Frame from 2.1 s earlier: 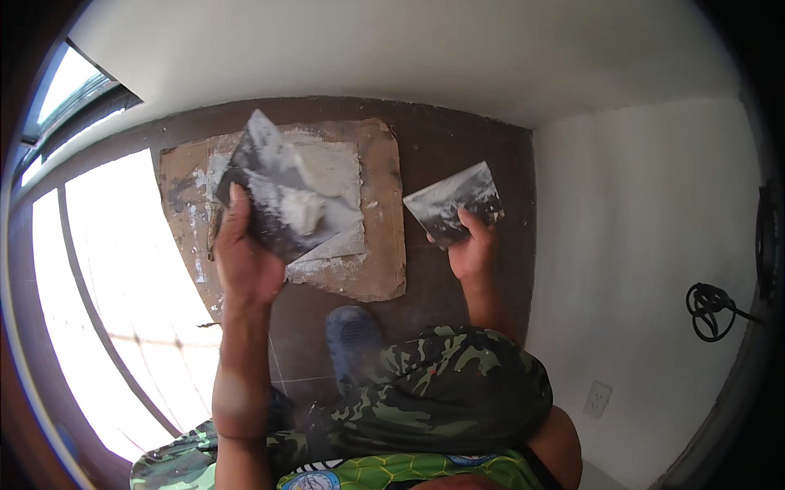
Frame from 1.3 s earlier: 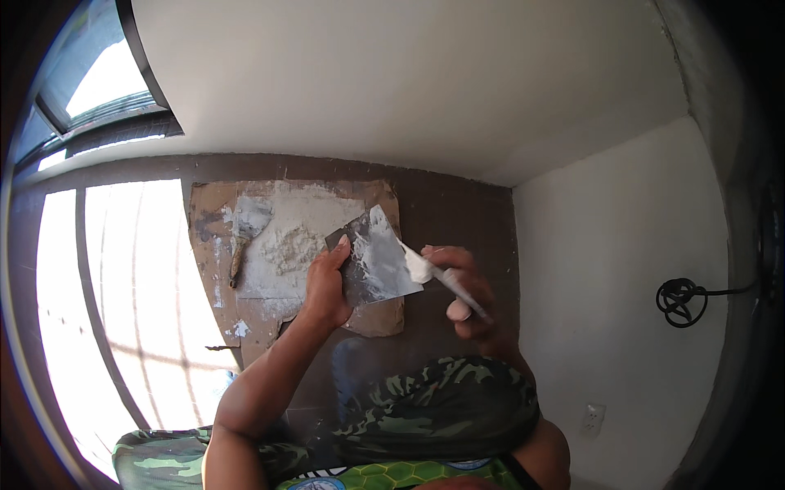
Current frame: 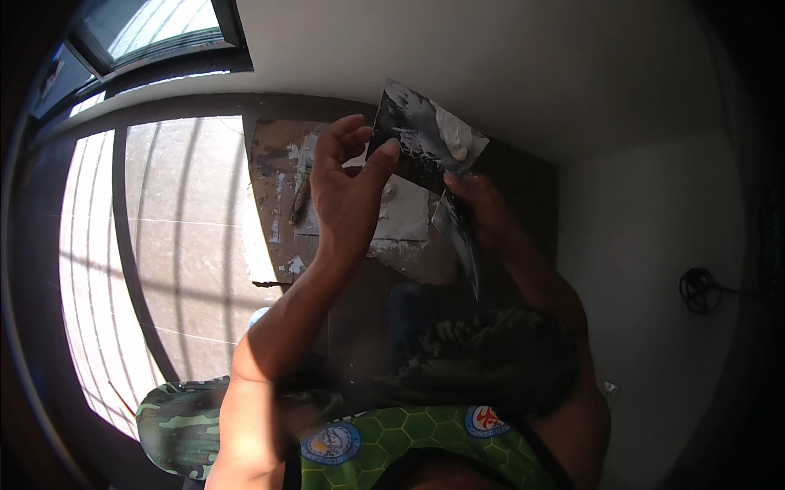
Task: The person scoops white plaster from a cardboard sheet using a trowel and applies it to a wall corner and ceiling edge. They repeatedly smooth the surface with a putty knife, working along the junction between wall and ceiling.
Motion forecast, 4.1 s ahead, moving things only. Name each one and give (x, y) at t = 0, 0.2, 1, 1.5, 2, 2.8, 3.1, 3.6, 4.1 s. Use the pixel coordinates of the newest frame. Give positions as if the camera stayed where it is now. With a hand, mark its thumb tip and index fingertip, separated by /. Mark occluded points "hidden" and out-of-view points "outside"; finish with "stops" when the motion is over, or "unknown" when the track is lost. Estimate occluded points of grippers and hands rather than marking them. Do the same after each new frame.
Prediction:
wide steel scraper blade with black grip: (423, 137) (448, 129) (448, 140) (446, 142) (451, 150) (465, 144) (465, 147) (425, 148) (439, 98)
smaller steel putty scraper: (456, 240) (467, 224) (475, 224) (480, 249) (458, 206) (481, 215) (472, 228) (459, 249) (483, 178)
left hand: (390, 145)/(376, 135) (408, 211)/(414, 157) (286, 334)/(583, 271) (375, 136)/(498, 172) (560, 270)/(565, 196) (607, 258)/(608, 217) (446, 156)/(453, 160) (404, 148)/(413, 139) (441, 140)/(440, 108)
right hand: (447, 170)/(433, 187) (467, 166)/(452, 179) (470, 170)/(462, 184) (470, 178)/(453, 179) (466, 174)/(458, 186) (470, 177)/(463, 192) (477, 177)/(467, 190) (449, 198)/(438, 205) (507, 171)/(491, 160)

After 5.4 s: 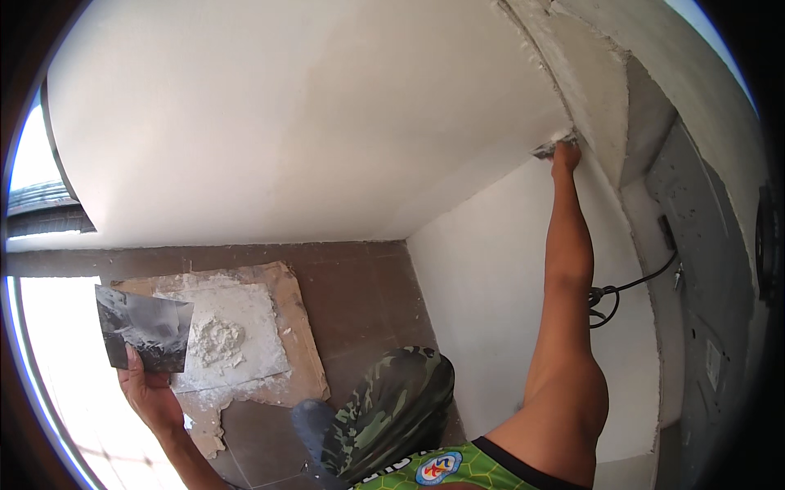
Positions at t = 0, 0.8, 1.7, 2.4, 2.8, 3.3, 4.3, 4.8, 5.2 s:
wide steel scraper blade with black grip: (146, 328) (160, 316) (172, 312) (175, 307) (159, 314) (177, 310) (169, 317) (171, 313) (183, 308)
smaller steel putty scraper: (554, 146) (558, 149) (562, 151) (543, 131) (554, 141) (546, 134) (562, 121) (553, 123) (560, 149)
left hand: (127, 352)/(129, 333) (140, 332)/(143, 316) (152, 327)/(154, 313) (152, 320)/(155, 305) (136, 332)/(139, 315) (152, 326)/(152, 306) (147, 331)/(148, 315) (151, 329)/(152, 310) (160, 325)/(161, 312)
right hand: (556, 137)/(565, 133) (561, 150)/(568, 142) (565, 151)/(569, 145) (542, 127)/(544, 122) (555, 137)/(558, 131) (547, 133)/(550, 126) (558, 133)/(565, 118) (549, 128)/(559, 114) (553, 154)/(559, 151)

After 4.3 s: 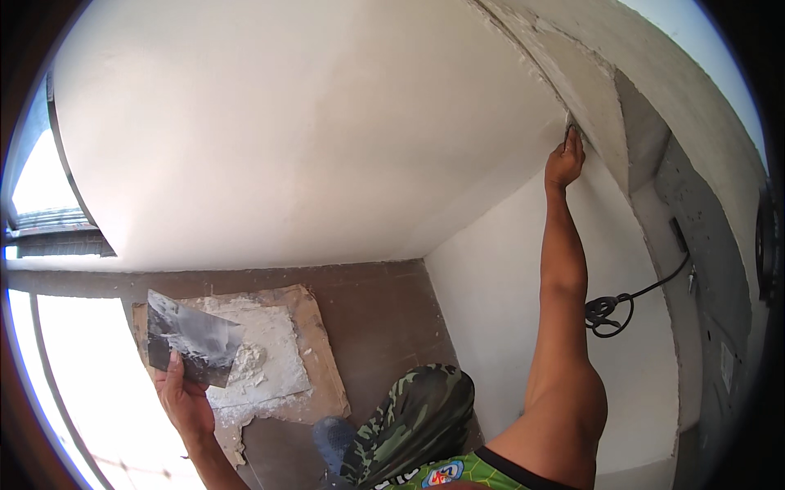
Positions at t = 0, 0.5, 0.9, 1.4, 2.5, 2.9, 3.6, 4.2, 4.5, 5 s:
wide steel scraper blade with black grip: (193, 339) (195, 336) (207, 331) (205, 334) (205, 333) stops
smaller steel putty scraper: (569, 130) (561, 133) (569, 159) (560, 157) (555, 158) (561, 130) (559, 153) (560, 149) (538, 128) (529, 149)
left hand: (171, 353)/(172, 337) (175, 351)/(176, 333) (184, 347)/(185, 335) (183, 349)/(185, 335) (182, 346)/(185, 337) (183, 348)/(185, 339) (185, 342)/(187, 333) (185, 347)/(187, 348) (186, 347)/(190, 346) (188, 348)/(192, 344)
right hand: (566, 142)/(572, 128) (557, 139)/(566, 124) (563, 164)/(568, 161) (564, 155)/(567, 153) (555, 155)/(558, 151) (559, 148)/(564, 130) (558, 156)/(563, 148) (557, 154)/(561, 147) (542, 144)/(545, 125) (536, 157)/(537, 140)

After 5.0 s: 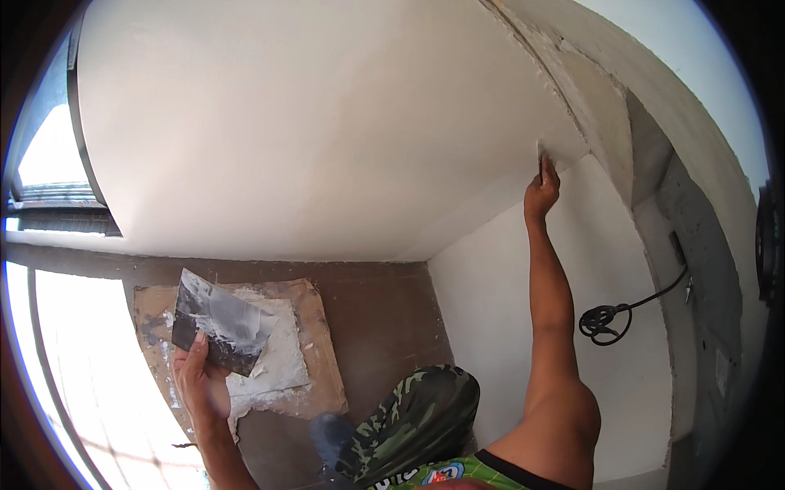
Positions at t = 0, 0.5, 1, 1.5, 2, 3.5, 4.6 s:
wide steel scraper blade with black grip: (222, 322) (229, 320) (233, 317) (231, 320) (237, 316) (272, 323) (253, 333)
smaller steel putty scraper: (540, 162) (569, 154) (554, 152) (569, 174) (554, 141) (329, 306) (309, 324)
left hand: (197, 335)/(201, 331) (204, 332)/(207, 321) (210, 330)/(214, 323) (207, 331)/(212, 322) (212, 328)/(218, 322) (240, 306)/(251, 300) (230, 312)/(238, 308)
right hand: (546, 170)/(548, 153) (566, 163)/(572, 150) (552, 162)/(560, 146) (575, 169)/(579, 171) (546, 152)/(554, 138) (343, 322)/(316, 311) (330, 345)/(311, 326)

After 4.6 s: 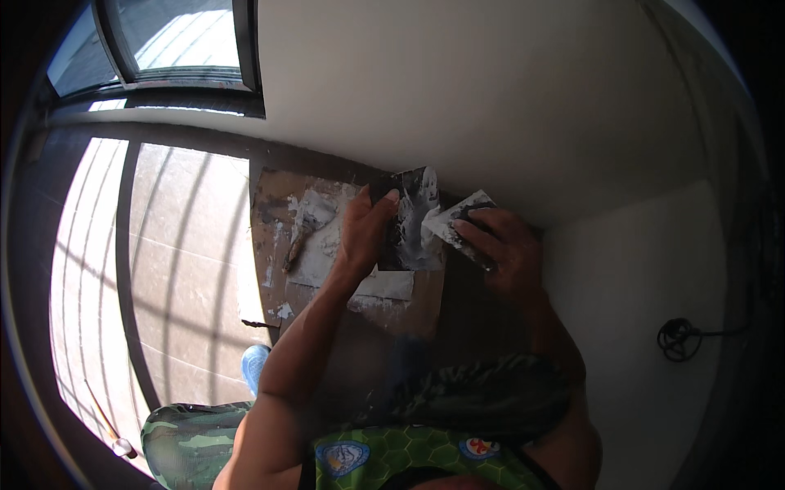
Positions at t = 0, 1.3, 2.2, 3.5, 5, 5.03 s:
wide steel scraper blade with black grip: (407, 220) (270, 168) (417, 228) (427, 242) (450, 275) (440, 286)
smaller steel putty scraper: (462, 228) (381, 264) (462, 237) (482, 265) (574, 258) (586, 257)
left hand: (393, 194)/(400, 194) (221, 157)/(236, 143) (396, 206)/(410, 207) (398, 224)/(412, 222) (440, 278)/(441, 272) (434, 275)/(437, 274)
right hand: (473, 254)/(465, 229) (388, 276)/(375, 264) (469, 255)/(462, 231) (483, 290)/(482, 252) (594, 268)/(580, 252) (605, 264)/(594, 248)

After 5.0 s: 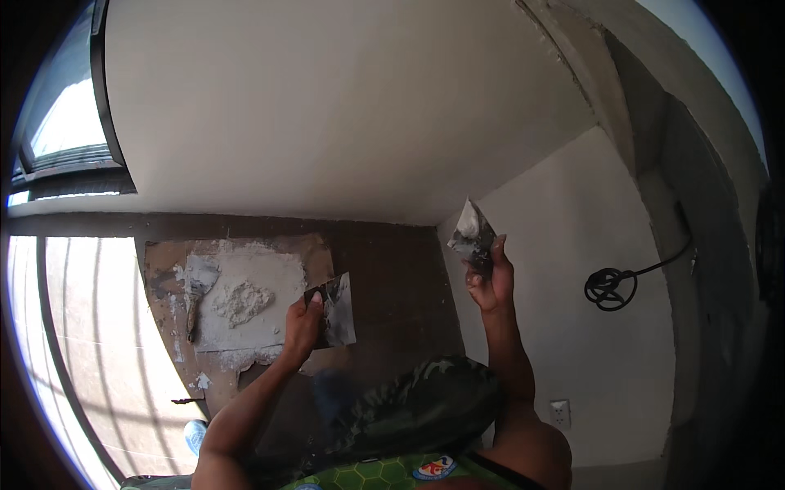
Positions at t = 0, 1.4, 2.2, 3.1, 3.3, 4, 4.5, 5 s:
wide steel scraper blade with black grip: (332, 312) (343, 354) stops
smaller steel putty scraper: (472, 238) (561, 142) (550, 129) (554, 154) (539, 121) (563, 154) (577, 136) (527, 161)
left hand: (322, 303)/(327, 301) (331, 354)/(333, 349) (332, 354)/(335, 358) (331, 353)/(333, 355) (331, 352)/(334, 360) (331, 352)/(333, 357) stops
right hand: (496, 238)/(478, 226) (556, 141)/(568, 132) (542, 134)/(558, 128) (549, 146)/(559, 145) (529, 133)/(543, 124) (557, 148)/(568, 143) (568, 143)/(575, 135) (522, 163)/(536, 151)

